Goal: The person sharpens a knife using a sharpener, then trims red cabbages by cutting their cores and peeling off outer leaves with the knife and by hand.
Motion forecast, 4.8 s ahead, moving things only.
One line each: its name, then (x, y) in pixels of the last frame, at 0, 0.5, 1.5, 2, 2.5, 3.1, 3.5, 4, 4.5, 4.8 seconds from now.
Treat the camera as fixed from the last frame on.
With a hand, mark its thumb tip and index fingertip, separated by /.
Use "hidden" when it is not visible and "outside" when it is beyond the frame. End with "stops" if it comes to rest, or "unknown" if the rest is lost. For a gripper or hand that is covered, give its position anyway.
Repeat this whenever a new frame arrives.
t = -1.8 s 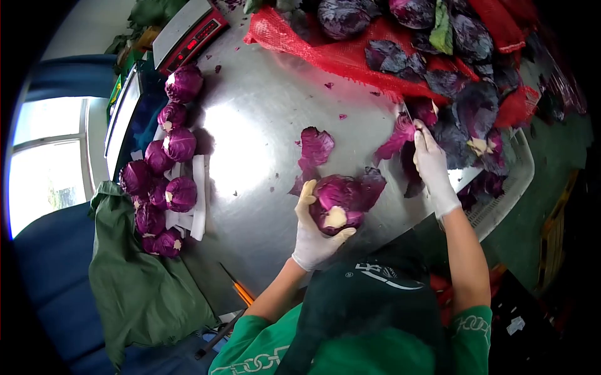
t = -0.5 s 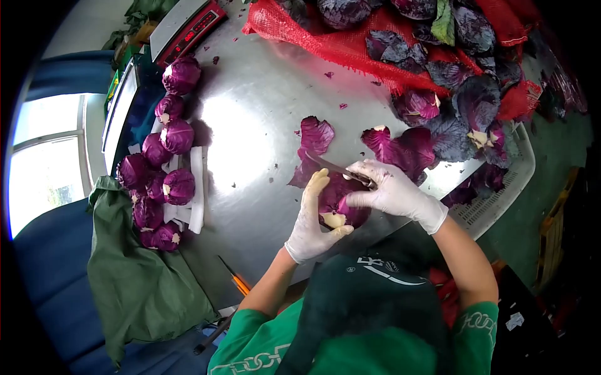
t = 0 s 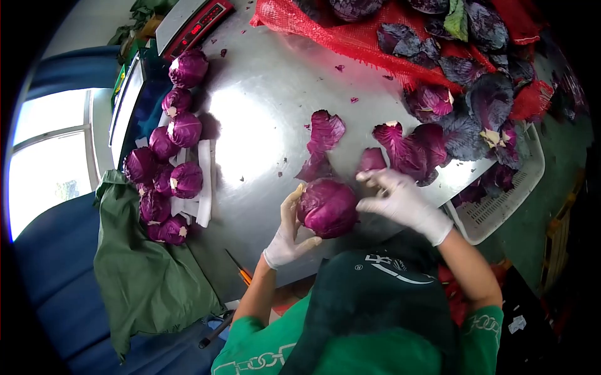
red cabbage: (329, 208) (317, 204) (367, 203) (357, 206) (361, 205) (361, 207) (360, 205) (364, 206) stops
curved knife: (351, 167) (349, 167) (375, 195) (410, 143) (364, 216) (370, 201) (373, 189) (394, 189) (397, 188) (397, 186)
left hand: (324, 241)/(302, 189) (326, 224)/(298, 184) (380, 217)/(352, 175) (371, 230)/(326, 190) (372, 231)/(335, 186) (374, 228)/(333, 188) (374, 226)/(332, 188) (377, 229)/(336, 189) (380, 231)/(339, 190) (380, 231)/(341, 192)
right hand: (361, 201)/(368, 177) (350, 196)/(347, 178) (383, 213)/(393, 179) (415, 163)/(418, 143) (373, 233)/(384, 196) (376, 220)/(382, 188) (380, 213)/(389, 183) (372, 216)/(392, 183) (374, 219)/(400, 190) (385, 222)/(401, 190)

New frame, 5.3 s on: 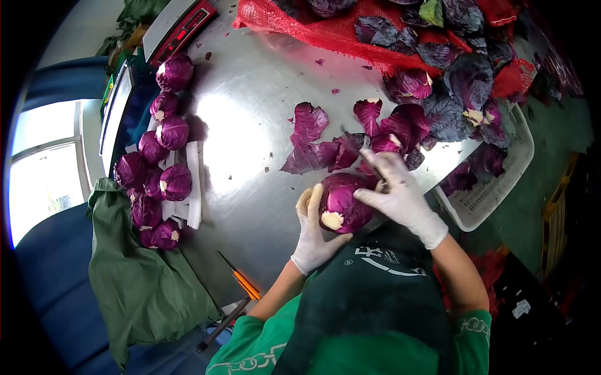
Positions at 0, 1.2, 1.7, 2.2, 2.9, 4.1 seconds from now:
red cabbage: (346, 202) (322, 178) (335, 176) (343, 184) (331, 177) (324, 200)
curved knife: (364, 157) (338, 155) (337, 174) (412, 91) (367, 142) (378, 115)
left hand: (351, 236)/(315, 184) (336, 211)/(301, 163) (351, 196)/(309, 150) (352, 209)/(322, 161) (349, 203)/(302, 159) (343, 227)/(295, 185)
right hand: (361, 191)/(365, 154) (338, 181)/(340, 151) (354, 189)/(350, 151) (413, 110)/(415, 89) (360, 177)/(367, 150) (378, 144)/(381, 129)

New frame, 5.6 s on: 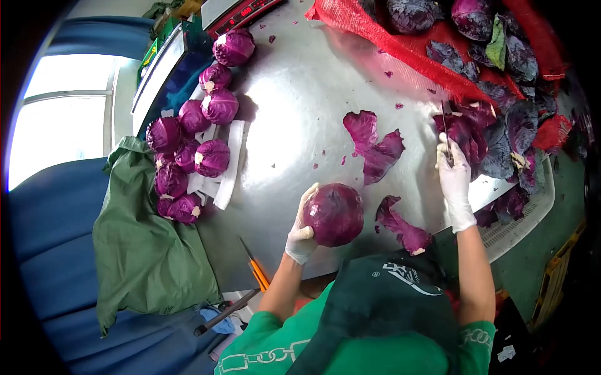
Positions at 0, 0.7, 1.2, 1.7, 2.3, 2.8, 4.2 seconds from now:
red cabbage: (333, 214) (362, 206) (381, 196) (382, 194) (378, 200) (371, 204) (368, 206)
curved knife: (446, 134) (400, 181) (394, 188) (386, 188) (383, 196) (446, 131) (371, 176)
white cabbage stem piece: hidden hidden (379, 189) (393, 185) (426, 151) stops
left hand: (314, 232)/(317, 184) (346, 217)/(350, 185) (387, 216)/(361, 165) (391, 214)/(368, 163) (386, 222)/(363, 169) (376, 231)/(350, 183) (370, 233)/(359, 174)
right hand: (431, 152)/(433, 137) (389, 203)/(390, 183) (402, 209)/(409, 179) (399, 208)/(411, 170) (394, 211)/(399, 177) (442, 155)/(449, 133) (376, 203)/(373, 174)

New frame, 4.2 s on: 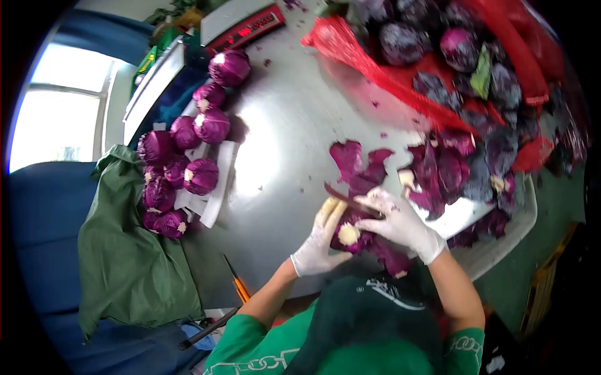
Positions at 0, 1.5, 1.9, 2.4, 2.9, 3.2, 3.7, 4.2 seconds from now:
red cabbage: (351, 230) (335, 244) (318, 240) (307, 239) (321, 237) (330, 227) (327, 225) (324, 221)
curved knife: (354, 202) (334, 221) (395, 167) (382, 188) (371, 208) (355, 197) (356, 197) (363, 217)
left hand: (352, 255)/(343, 200) (342, 267)/(324, 219) (324, 265)/(305, 216) (312, 262)/(326, 226) (322, 251)/(329, 219) (296, 223)/(330, 208) (313, 230)/(315, 204) (310, 232)/(311, 201)
right hand: (358, 227)/(356, 200) (348, 241)/(341, 217) (396, 188)/(395, 168) (378, 182)/(379, 179) (357, 210)/(359, 205) (350, 226)/(356, 200) (346, 231)/(354, 213) (348, 225)/(355, 207)

